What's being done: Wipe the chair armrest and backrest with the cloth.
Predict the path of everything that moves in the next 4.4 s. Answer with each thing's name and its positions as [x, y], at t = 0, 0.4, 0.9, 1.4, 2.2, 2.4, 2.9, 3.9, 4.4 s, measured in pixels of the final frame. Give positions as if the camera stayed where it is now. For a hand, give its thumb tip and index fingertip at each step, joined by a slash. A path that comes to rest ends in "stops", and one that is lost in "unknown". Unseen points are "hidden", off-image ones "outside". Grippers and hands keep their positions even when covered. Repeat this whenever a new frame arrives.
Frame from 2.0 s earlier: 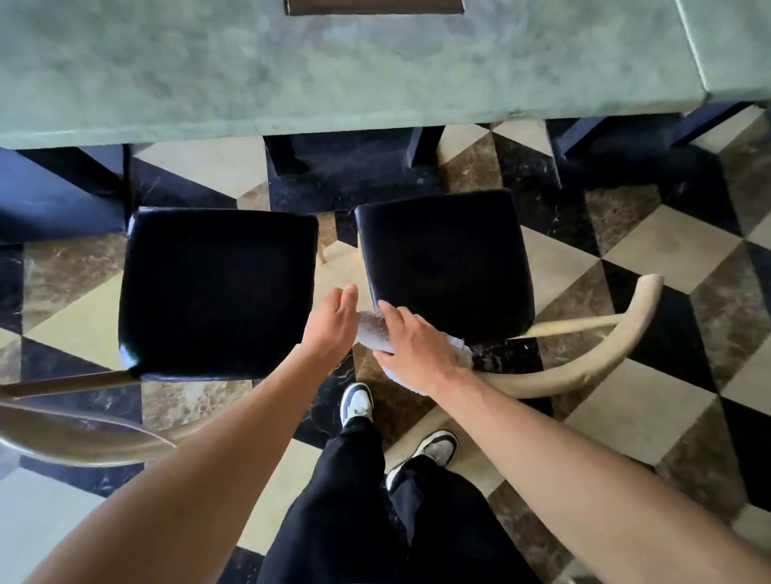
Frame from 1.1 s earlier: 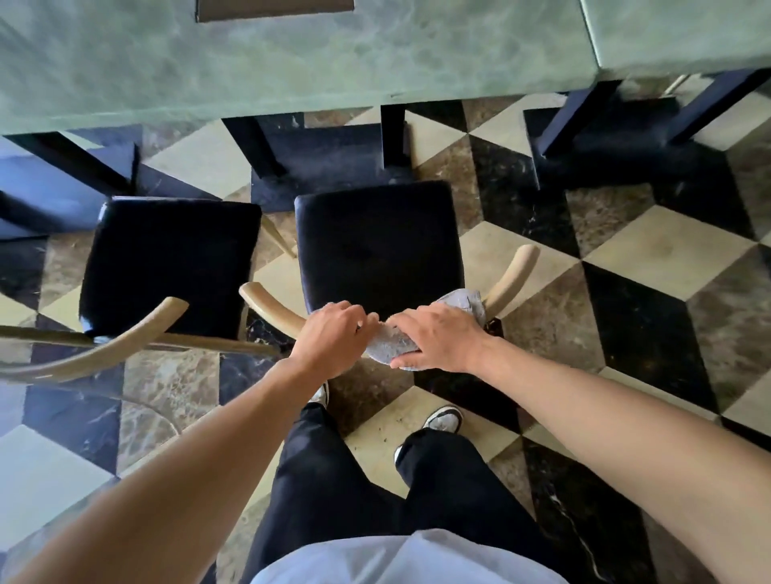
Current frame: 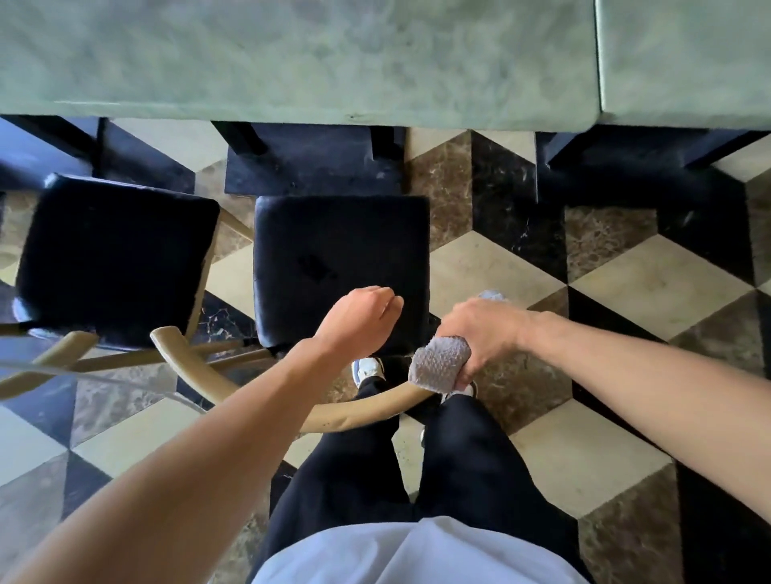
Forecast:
grey cleaning cloth: [448, 349] [446, 352] [443, 359] [325, 416] [443, 363] [441, 356] [423, 352] [420, 354] [364, 355]
left hand: [398, 294]/[381, 318] [421, 304]/[416, 327] [357, 387]/[362, 397] [240, 442]/[247, 425] [327, 311]/[332, 328] [326, 278]/[328, 292] [349, 283]/[350, 295] [338, 314]/[342, 326] [236, 339]/[234, 347]
right hand: [455, 389]/[448, 351] [460, 384]/[457, 345] [440, 399]/[427, 363] [283, 439]/[296, 405] [414, 376]/[425, 378] [410, 376]/[425, 372] [410, 357]/[421, 366] [404, 360]/[420, 361] [334, 350]/[345, 359]

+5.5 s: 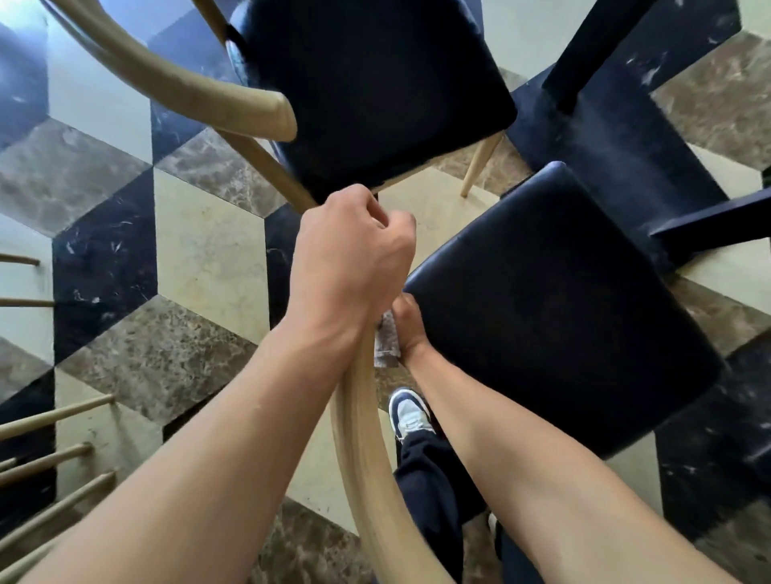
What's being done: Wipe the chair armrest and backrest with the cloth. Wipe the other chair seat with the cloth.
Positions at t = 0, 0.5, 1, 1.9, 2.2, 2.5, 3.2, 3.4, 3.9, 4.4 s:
grey cleaning cloth: [387, 340] [376, 348] [380, 340] [756, 288] [659, 297] [614, 226] [499, 226] [547, 201] [561, 194] [458, 236]
left hand: [394, 210]/[390, 234] [396, 195]/[384, 229] [408, 202]/[375, 225] [548, 312]/[514, 301] [526, 332]/[461, 291] [495, 344]/[449, 291] [495, 337]/[450, 288] [498, 338]/[452, 289] [482, 337]/[449, 292] [470, 321]/[447, 293]
right hand: [382, 286]/[369, 300] [369, 281]/[346, 288] [387, 281]/[379, 297] outside/[745, 283] [642, 278]/[658, 267] [605, 205]/[609, 203] [458, 251]/[454, 219] [504, 212]/[508, 190] [522, 186]/[531, 173] [414, 264]/[430, 257]

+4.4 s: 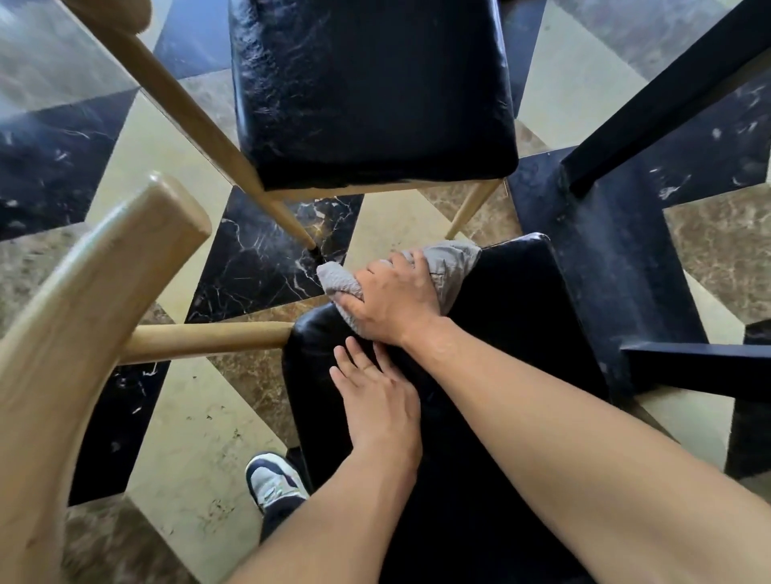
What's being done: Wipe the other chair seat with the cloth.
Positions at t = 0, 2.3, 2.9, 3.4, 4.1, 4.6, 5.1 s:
grey cleaning cloth: [404, 277] [397, 368] [401, 375] [569, 337] [386, 425] [358, 416] [563, 427]
left hand: [381, 382]/[368, 338] [470, 515]/[395, 494] [439, 556]/[362, 530] [447, 565]/[361, 535] outside [350, 568]/[328, 559] [386, 473]/[388, 433]
right hand: [338, 290]/[366, 288] [368, 415]/[346, 377] [363, 414]/[355, 367] [540, 337]/[556, 302] [365, 487]/[342, 450] [316, 468]/[301, 417] [517, 461]/[507, 409]

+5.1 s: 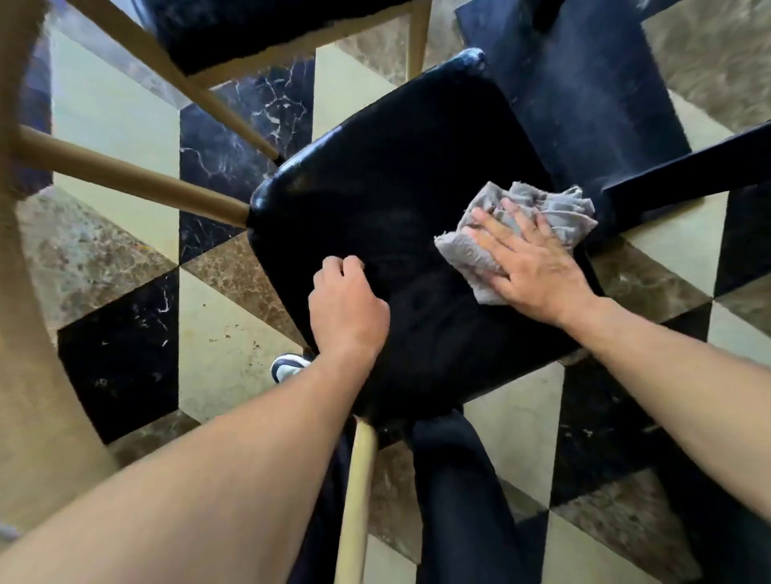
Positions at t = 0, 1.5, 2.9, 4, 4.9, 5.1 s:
grey cleaning cloth: [512, 235] [532, 346] [348, 348] [452, 373] [452, 389] [505, 361]
left hand: [353, 300]/[352, 272] [456, 299]/[479, 254] [369, 279]/[419, 246] [374, 271]/[419, 250] [379, 284]/[419, 253] [382, 280]/[422, 252]
right hand: [473, 274]/[462, 235] [530, 346]/[560, 355] [324, 385]/[313, 373] [412, 375]/[433, 341] [443, 375]/[498, 378] [498, 353]/[546, 358]

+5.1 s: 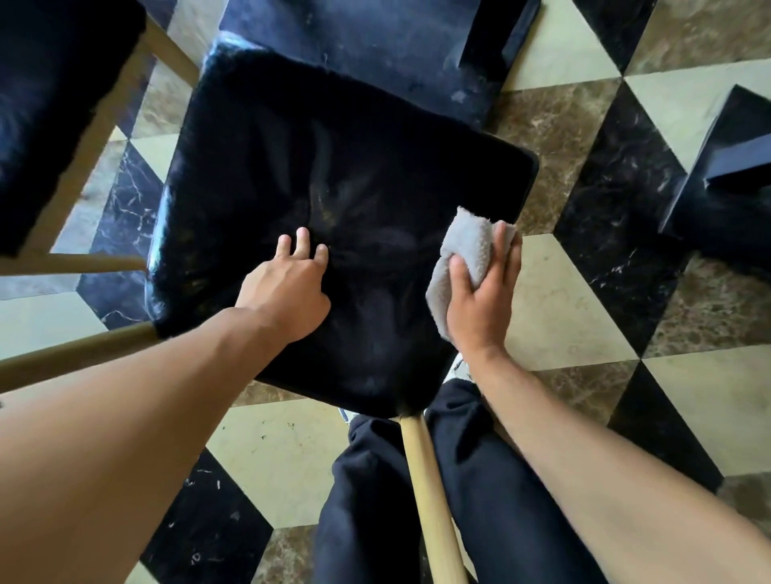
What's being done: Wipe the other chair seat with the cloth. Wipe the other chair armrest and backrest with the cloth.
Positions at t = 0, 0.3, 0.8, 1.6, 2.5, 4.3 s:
grey cleaning cloth: [467, 265] [488, 141] [284, 276] [255, 62] [241, 289] [176, 368]
left hand: [304, 287]/[321, 236] [314, 287]/[318, 244] [170, 244]/[175, 246] [152, 202]/[192, 244] [194, 402]/[243, 397] outside
right hand: [454, 263]/[499, 233] [480, 125]/[501, 133] [243, 320]/[228, 279] [232, 53]/[249, 29] [267, 343]/[224, 343] [101, 310]/[115, 324]

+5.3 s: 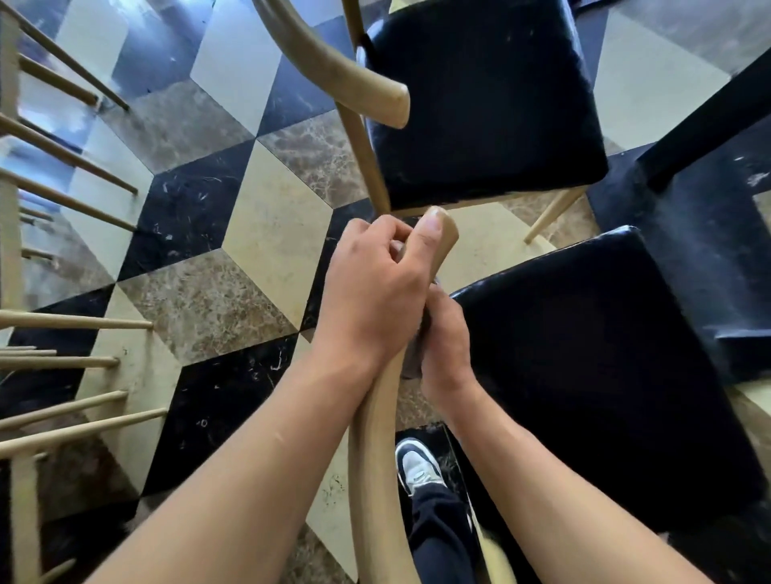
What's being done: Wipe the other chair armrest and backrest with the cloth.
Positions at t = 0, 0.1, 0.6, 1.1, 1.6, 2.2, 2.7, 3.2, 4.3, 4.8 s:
grey cleaning cloth: [414, 347] [415, 345] [413, 337] [438, 391] [519, 495] outside outside outside outside outside
left hand: [433, 210]/[423, 261] [435, 211]/[423, 243] [417, 205]/[410, 267] [403, 214]/[392, 259] [430, 580]/[384, 504] outside outside outside outside/[357, 544] [368, 530]/outside
right hand: [415, 283]/[390, 297] [419, 280]/[389, 295] [414, 285]/[393, 292] [461, 350]/[410, 351] [548, 427]/[485, 447] outside outside outside outside outside

